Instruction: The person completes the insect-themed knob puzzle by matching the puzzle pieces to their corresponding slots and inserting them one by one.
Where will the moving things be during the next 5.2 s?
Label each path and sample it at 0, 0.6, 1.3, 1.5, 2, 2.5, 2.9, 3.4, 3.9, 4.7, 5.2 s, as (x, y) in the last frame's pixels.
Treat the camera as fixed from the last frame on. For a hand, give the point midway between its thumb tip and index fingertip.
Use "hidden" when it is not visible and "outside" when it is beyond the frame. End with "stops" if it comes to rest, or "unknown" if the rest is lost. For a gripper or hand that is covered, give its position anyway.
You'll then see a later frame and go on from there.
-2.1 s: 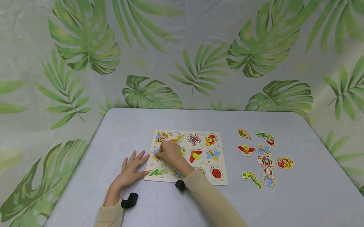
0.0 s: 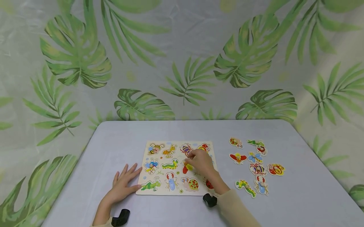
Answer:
right hand: (189, 159) (202, 158) (220, 156) (225, 155) (236, 155) (241, 154) (238, 155) (237, 156) (237, 156) (237, 158) (235, 160)

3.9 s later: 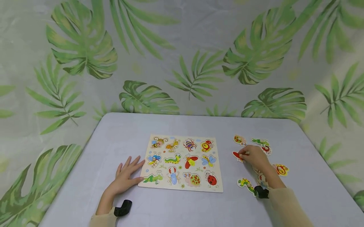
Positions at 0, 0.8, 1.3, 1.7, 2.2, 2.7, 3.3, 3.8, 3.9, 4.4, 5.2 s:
red-winged firefly puzzle piece: (240, 156) (240, 158) (237, 160) (233, 161) (227, 163) (221, 163) (213, 162) (204, 163) (203, 163) (199, 163) (192, 163)
right hand: (241, 155) (241, 156) (238, 158) (235, 159) (229, 161) (223, 161) (215, 160) (206, 160) (205, 160) (201, 161) (195, 160)

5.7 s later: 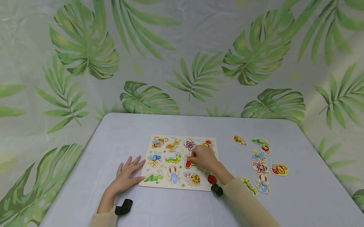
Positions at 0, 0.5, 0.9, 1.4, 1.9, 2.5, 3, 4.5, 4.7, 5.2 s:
right hand: (193, 159) (193, 160) (193, 160) (197, 156) (207, 158) (221, 161) (231, 166) (248, 183) stops

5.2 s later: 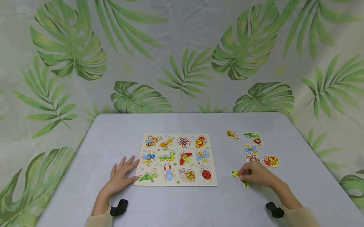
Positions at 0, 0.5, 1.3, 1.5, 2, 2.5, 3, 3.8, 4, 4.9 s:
green caterpillar puzzle piece: (240, 177) (235, 174) (223, 168) (220, 167) (213, 165) (204, 166) (196, 164) (185, 161) (182, 161) (172, 159)
right hand: (240, 176) (237, 172) (225, 168) (223, 168) (215, 166) (207, 166) (199, 164) (190, 161) (187, 160) (178, 157)

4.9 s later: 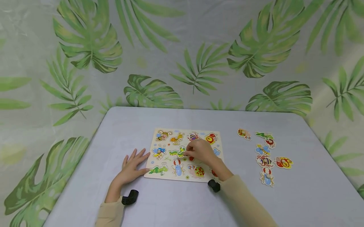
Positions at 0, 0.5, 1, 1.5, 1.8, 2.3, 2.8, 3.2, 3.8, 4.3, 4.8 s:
right hand: (188, 153) (183, 152) (181, 152) (179, 153) (179, 153) (179, 153) (182, 152) (185, 149) (195, 147) (204, 146) (216, 146)

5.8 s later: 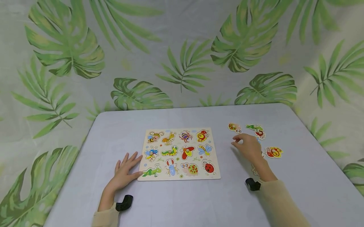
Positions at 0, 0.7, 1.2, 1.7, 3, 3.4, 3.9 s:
striped spider puzzle piece: (255, 153) (255, 153) (255, 153) (256, 153) (255, 152) (250, 150) (241, 147)
right hand: (235, 141) (251, 143) (257, 145) (257, 152) (256, 152) (251, 149) (243, 147)

